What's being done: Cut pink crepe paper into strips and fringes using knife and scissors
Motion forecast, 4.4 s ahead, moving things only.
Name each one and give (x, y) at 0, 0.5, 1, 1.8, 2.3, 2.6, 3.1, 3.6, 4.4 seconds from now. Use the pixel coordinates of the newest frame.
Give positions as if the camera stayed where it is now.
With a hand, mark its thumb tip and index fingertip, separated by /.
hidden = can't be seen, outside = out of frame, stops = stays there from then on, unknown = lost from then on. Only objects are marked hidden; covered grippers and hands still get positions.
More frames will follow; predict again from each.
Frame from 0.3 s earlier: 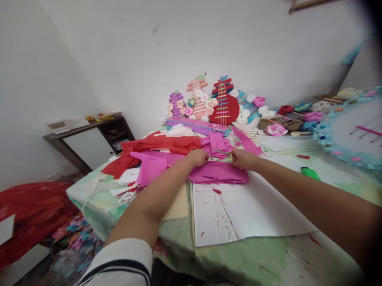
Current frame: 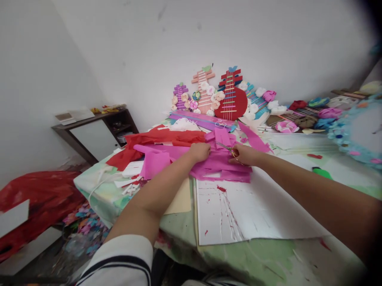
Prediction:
gold-handled scissors: (231, 151) (230, 138) (233, 137) (232, 136) (282, 159) (284, 174) (286, 174) (278, 173) (278, 176)
long pink crepe paper sheet: (209, 163) (209, 157) (204, 154) (205, 153) (200, 158) (200, 157) (195, 156) (207, 160) (199, 154)
left hand: (210, 153)/(209, 149) (210, 151)/(208, 152) (239, 214)/(241, 193) (237, 211)/(240, 193) (239, 162)/(237, 160) (243, 164)/(237, 156) (236, 161)/(234, 158) (235, 151)/(231, 152) (237, 154)/(237, 155)
right hand: (230, 161)/(235, 156) (234, 150)/(236, 146) (235, 147)/(237, 143) (234, 146)/(238, 143) (273, 165)/(289, 166) (284, 182)/(300, 181) (283, 181)/(299, 185) (272, 180)/(289, 180) (274, 183)/(287, 185)

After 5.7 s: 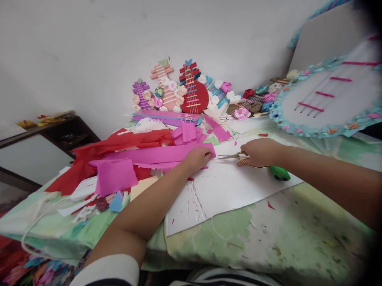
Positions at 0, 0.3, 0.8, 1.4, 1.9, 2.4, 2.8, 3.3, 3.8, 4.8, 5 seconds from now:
gold-handled scissors: (236, 156) (231, 156) (228, 155) (227, 156) (226, 156) (224, 156) (223, 156) (217, 156) (216, 156) (223, 139) (222, 140)
long pink crepe paper sheet: (167, 155) (166, 156) (164, 156) (165, 156) (166, 156) (164, 156) (163, 156) (160, 157) (160, 157) (171, 157) (171, 157)
left hand: (211, 154)/(211, 158) (210, 153)/(212, 156) (210, 153)/(212, 156) (210, 154)/(212, 157) (210, 153)/(212, 155) (210, 153)/(211, 155) (210, 152)/(212, 153) (210, 152)/(212, 153) (210, 150)/(211, 151) (180, 122)/(181, 128) (173, 128)/(172, 135)
right hand: (238, 164)/(248, 158) (232, 162)/(242, 156) (228, 162)/(238, 156) stops

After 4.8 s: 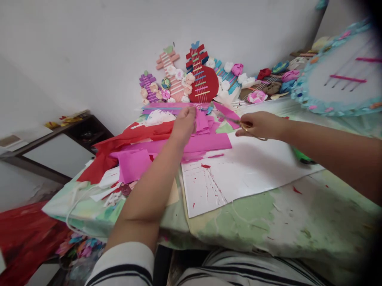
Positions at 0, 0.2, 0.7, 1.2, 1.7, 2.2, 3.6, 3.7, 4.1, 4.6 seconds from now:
gold-handled scissors: (240, 124) (239, 125) (225, 143) (223, 146) (221, 145) (218, 146) (209, 149) (208, 149) (207, 149) (204, 149)
long pink crepe paper sheet: (188, 145) (188, 145) (174, 147) (173, 146) (169, 147) (169, 149) (165, 148) stops
left hand: (194, 109)/(194, 115) (186, 116)/(186, 123) (203, 153)/(202, 154) (202, 151)/(197, 157) (201, 145)/(194, 151) (200, 144)/(195, 150) (200, 144)/(195, 150) stops
right hand: (234, 136)/(246, 132) (227, 131)/(238, 132) (224, 151)/(235, 145) (224, 156)/(233, 148) (222, 154)/(232, 146) (221, 155)/(231, 147) (209, 159)/(223, 151) (208, 160)/(221, 151) (208, 160)/(220, 151) (203, 161)/(215, 150)

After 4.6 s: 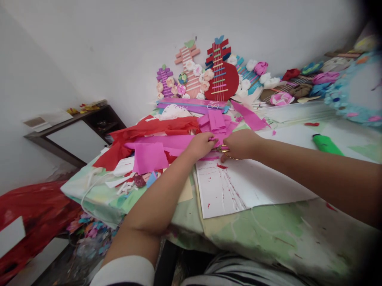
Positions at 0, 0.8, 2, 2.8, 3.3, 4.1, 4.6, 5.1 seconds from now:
gold-handled scissors: (221, 149) (215, 151) (238, 150) (219, 136) (216, 136) (218, 135) (221, 146) (217, 146)
long pink crepe paper sheet: (180, 144) (179, 143) (202, 141) (207, 142) (204, 142) (206, 141) (204, 141) (203, 141)
ragged pink crepe paper strip: hidden (210, 135) (202, 140) (202, 143) (199, 143) (199, 142) (195, 139) (195, 138)
left hand: (217, 140)/(212, 146) (215, 134)/(213, 139) (201, 128)/(198, 133) (200, 142)/(200, 145) (196, 140)/(196, 141) (197, 144)/(196, 145) (194, 140)/(194, 141) (195, 139)/(195, 141)
right hand: (220, 161)/(233, 151) (214, 158)/(224, 153) (237, 158)/(250, 152) (217, 146)/(225, 142) (216, 145)/(221, 143) (215, 143)/(222, 142) (221, 154)/(231, 147) (215, 157)/(228, 149)

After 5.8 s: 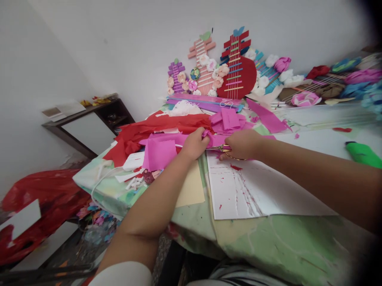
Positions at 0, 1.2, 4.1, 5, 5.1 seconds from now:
gold-handled scissors: (222, 149) (208, 148) (207, 107) (340, 77) (312, 89)
long pink crepe paper sheet: (216, 141) (210, 139) (239, 143) stops
ragged pink crepe paper strip: (207, 135) (205, 131) (130, 121) (304, 92) (314, 95)
left hand: (206, 137)/(205, 139) (205, 135)/(205, 136) (120, 106)/(120, 120) (265, 76)/(292, 89) (286, 79)/(323, 91)
right hand: (218, 160)/(233, 152) (202, 152)/(214, 147) (196, 112)/(210, 117) (308, 97)/(313, 98) (290, 109)/(300, 101)

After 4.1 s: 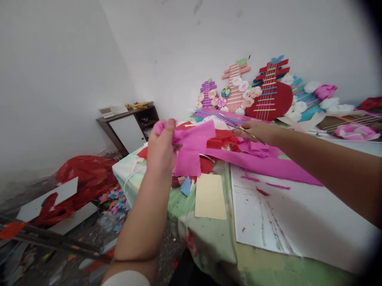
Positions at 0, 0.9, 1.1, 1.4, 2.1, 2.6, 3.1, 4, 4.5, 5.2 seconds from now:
gold-handled scissors: (240, 128) outside (368, 127) (355, 124) (370, 124) (245, 157) (233, 157) (282, 164) (270, 165) (255, 167)
long pink crepe paper sheet: (263, 165) (263, 165) (263, 165) (263, 165) (250, 162) (239, 173) (239, 174) (262, 163) (257, 159) (251, 159)
ragged pink crepe paper strip: (191, 137) (354, 131) (366, 135) (359, 132) (369, 133) (379, 150) stops
left hand: (176, 121)/(173, 131) (308, 107)/(342, 124) (334, 113)/outside (298, 120)/(291, 133) (217, 156)/(213, 159) (228, 182)/(225, 179) (195, 167)/(197, 152) (242, 154)/(238, 146) (243, 156)/(236, 147) (239, 152)/(236, 150)
right hand: (230, 131)/(241, 136) (362, 136)/(370, 137) (337, 144)/(351, 136) (345, 139)/(360, 137) (345, 131)/(364, 140) (243, 167)/(249, 162) (233, 169)/(239, 163) (280, 168)/(298, 168) unknown

